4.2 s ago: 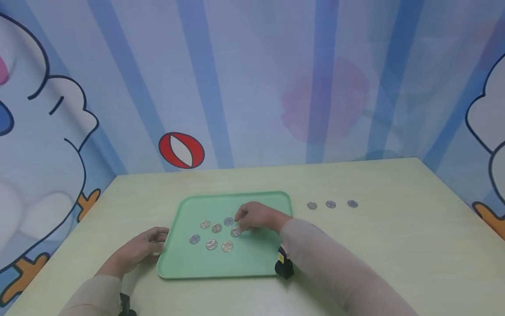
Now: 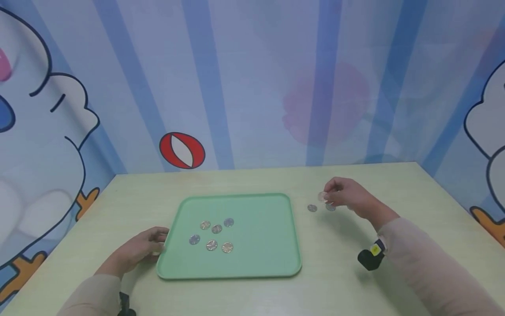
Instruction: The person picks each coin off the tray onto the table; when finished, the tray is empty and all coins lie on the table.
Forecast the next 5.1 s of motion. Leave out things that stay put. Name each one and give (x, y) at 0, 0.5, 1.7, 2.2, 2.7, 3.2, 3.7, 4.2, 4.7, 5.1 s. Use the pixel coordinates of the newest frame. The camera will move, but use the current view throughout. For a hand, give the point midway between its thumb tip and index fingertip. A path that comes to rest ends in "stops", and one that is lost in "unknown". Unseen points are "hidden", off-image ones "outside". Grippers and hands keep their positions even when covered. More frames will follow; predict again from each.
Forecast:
brassy silver coin: (323, 197) (348, 193) (373, 206) stops
right hand: (318, 192) (341, 189) (362, 201) (364, 203) (366, 202) (356, 193) (337, 188) (313, 189) (286, 194) (265, 200)

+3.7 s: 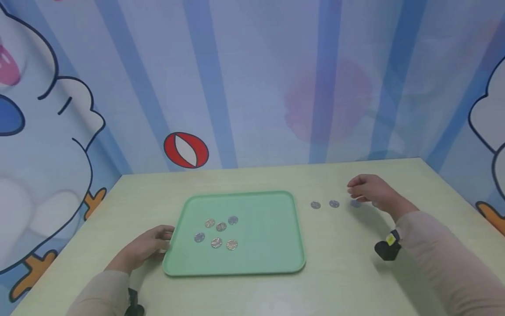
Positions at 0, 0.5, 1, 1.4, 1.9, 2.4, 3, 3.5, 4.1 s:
right hand: (340, 185) (316, 187) (289, 191) (268, 198) (252, 205) (240, 212) (235, 215) stops

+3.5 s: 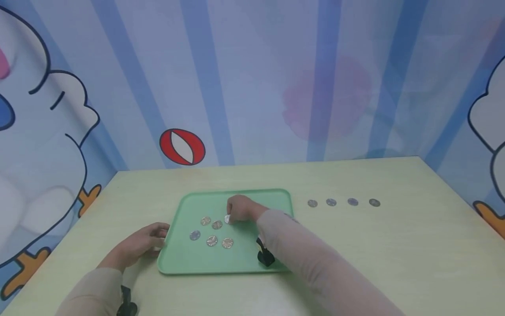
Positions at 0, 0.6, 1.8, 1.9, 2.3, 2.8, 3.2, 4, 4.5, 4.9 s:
silver coin: (228, 219) (229, 219) (267, 202) (272, 202) (294, 204) (310, 210) (318, 215) (318, 223) stops
right hand: (231, 214) (232, 210) (265, 195) (270, 195) (290, 196) (306, 202) (314, 208) (313, 215) stops

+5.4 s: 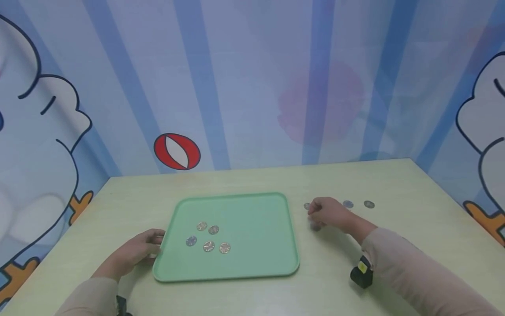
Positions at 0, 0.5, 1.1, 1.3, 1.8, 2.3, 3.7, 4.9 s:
golden coin: (225, 248) (225, 248) (225, 248) (225, 248) (225, 248) (225, 247) (232, 241) (277, 228)
right hand: (305, 212) (287, 214) (258, 224) (250, 229) (232, 234) (225, 237) (234, 233) (274, 221)

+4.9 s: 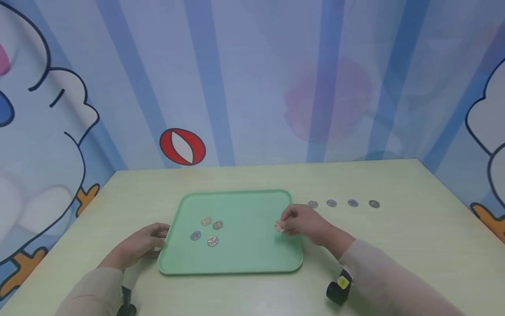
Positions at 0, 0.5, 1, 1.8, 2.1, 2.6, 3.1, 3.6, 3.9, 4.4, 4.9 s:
golden coin: (280, 226) (310, 221) (331, 218) (338, 220) (337, 220) (336, 222) (336, 222) hidden hidden hidden (337, 223)
right hand: (278, 218) (306, 213) (325, 211) (331, 213) (331, 215) (330, 216) (329, 214) (317, 209) (304, 209) (281, 210) (258, 213)

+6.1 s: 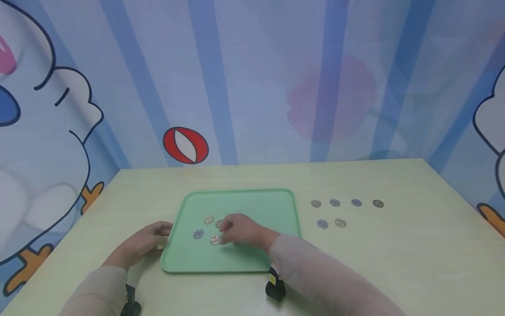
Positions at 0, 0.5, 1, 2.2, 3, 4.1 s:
shiny golden coin: (215, 240) (214, 239) (214, 240) (225, 240) (253, 230) (314, 220)
right hand: (222, 231) (219, 233) (217, 235) (230, 230) (253, 222) (310, 213)

